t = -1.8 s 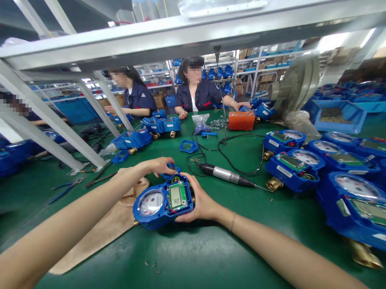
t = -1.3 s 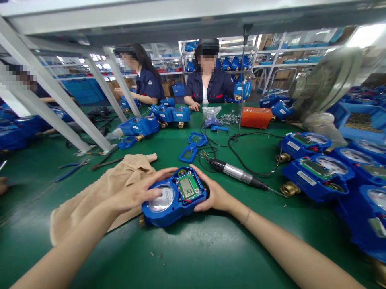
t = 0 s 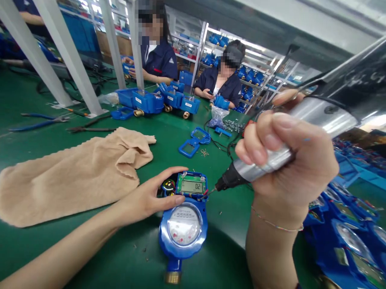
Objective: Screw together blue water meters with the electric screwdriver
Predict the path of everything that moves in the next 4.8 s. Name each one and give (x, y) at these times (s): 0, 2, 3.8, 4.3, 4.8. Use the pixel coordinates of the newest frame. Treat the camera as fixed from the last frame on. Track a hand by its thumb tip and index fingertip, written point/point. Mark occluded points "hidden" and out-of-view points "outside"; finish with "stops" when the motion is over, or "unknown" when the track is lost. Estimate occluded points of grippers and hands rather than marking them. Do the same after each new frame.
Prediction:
blue water meter with exposed circuit board: (183, 217) (186, 218) (186, 205) (188, 203) (185, 206)
black and silver electric screwdriver: (296, 136) hidden hidden (200, 132) (210, 144)
left hand: (187, 196)/(189, 170) (185, 198)/(181, 170) (182, 197)/(180, 175) stops

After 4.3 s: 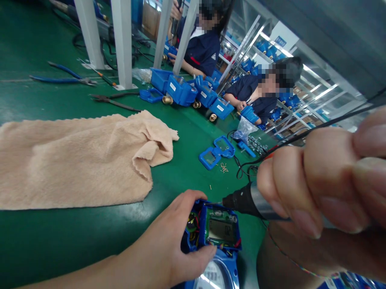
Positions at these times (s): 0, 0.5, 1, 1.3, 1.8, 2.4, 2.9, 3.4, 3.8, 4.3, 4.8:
blue water meter with exposed circuit board: (214, 253) (212, 257) (212, 281) (210, 284) (210, 281) outside (249, 248) (252, 222) (225, 224) (227, 250) (220, 262)
black and silver electric screwdriver: (320, 197) (261, 178) (243, 172) (240, 198) (276, 235) stops
left hand: (207, 242)/(207, 202) (209, 241)/(207, 200) (221, 249)/(216, 205) (236, 253)/(231, 213) (235, 246)/(229, 212) (249, 258)/(245, 217) (245, 280)/(259, 201) (228, 233)/(272, 202) (239, 246)/(226, 177) (243, 276)/(225, 188) (237, 247)/(248, 189)

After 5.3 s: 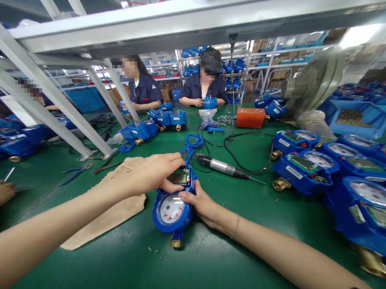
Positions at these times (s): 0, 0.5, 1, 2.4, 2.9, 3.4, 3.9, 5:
blue water meter with exposed circuit board: (174, 202) (174, 203) (174, 204) (178, 219) (153, 202) (142, 152) (167, 167) (170, 172)
left hand: (183, 183)/(183, 169) (181, 182)/(183, 168) (181, 183)/(183, 169) (168, 247)/(177, 198) (157, 229)/(183, 182) unknown
right hand: (179, 194)/(184, 177) (180, 196)/(183, 176) (182, 196)/(184, 177) (195, 220)/(167, 194) (147, 197)/(144, 153) (142, 209)/(155, 142) (172, 190)/(173, 152) (174, 190)/(174, 159)

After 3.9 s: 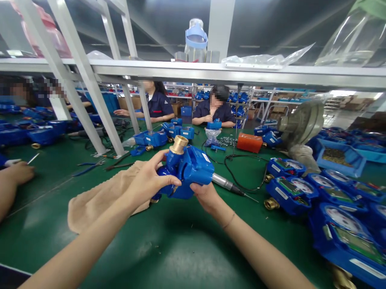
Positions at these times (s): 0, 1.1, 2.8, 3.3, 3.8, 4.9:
blue water meter with exposed circuit board: (184, 170) (179, 177) (86, 196) (89, 179) (91, 167) (91, 167)
black and silver electric screwdriver: (223, 183) (223, 183) (223, 183) (223, 183) (223, 183) (216, 179)
small loose screws: hidden hidden hidden hidden (166, 210) (200, 192)
left hand: (180, 173)/(175, 151) (171, 178)/(172, 174) (72, 193)/(78, 190) unknown
right hand: (189, 186)/(187, 161) (182, 192)/(185, 166) (115, 241)/(119, 209) (153, 255)/(139, 235) (168, 217)/(162, 208) (209, 179)/(209, 172)

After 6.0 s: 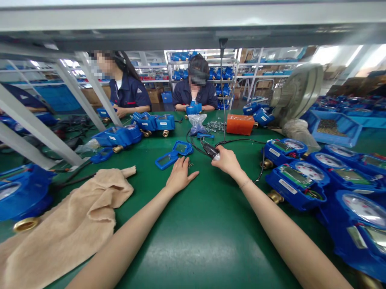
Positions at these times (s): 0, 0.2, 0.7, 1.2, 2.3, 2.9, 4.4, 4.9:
blue water meter with closed cover: (119, 137) (119, 137) (119, 137) (119, 137) (119, 136) (121, 163) (154, 233) (154, 238)
black and silver electric screwdriver: (220, 158) (222, 159) (221, 164) (224, 167) (223, 172) (223, 172) (225, 163) hidden
small loose screws: (189, 165) (190, 164) (186, 165) hidden (181, 168) stops
left hand: (198, 172)/(190, 158) (198, 166)/(197, 160) (186, 169)/(182, 161) (190, 158)/(188, 153) (135, 136)/(106, 130) (136, 166)/(93, 156) (130, 219)/(137, 203) (130, 209)/(147, 199)
right hand: (213, 158)/(215, 152) (216, 159)/(219, 154) (215, 164)/(217, 158) (214, 164)/(218, 159) (180, 185)/(175, 180) (182, 179)/(179, 170) (218, 163)/(223, 158) (108, 140)/(141, 123)

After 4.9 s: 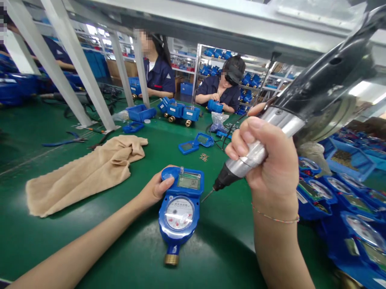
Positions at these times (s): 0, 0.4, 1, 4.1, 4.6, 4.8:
black and silver electric screwdriver: (283, 124) (242, 127) (216, 136) (165, 150) (166, 145) (166, 144)
right hand: (248, 120)/(259, 115) (212, 129)/(223, 123) (183, 154)/(194, 138) (131, 167)/(143, 155) (125, 175)/(149, 157) (120, 174)/(149, 157)

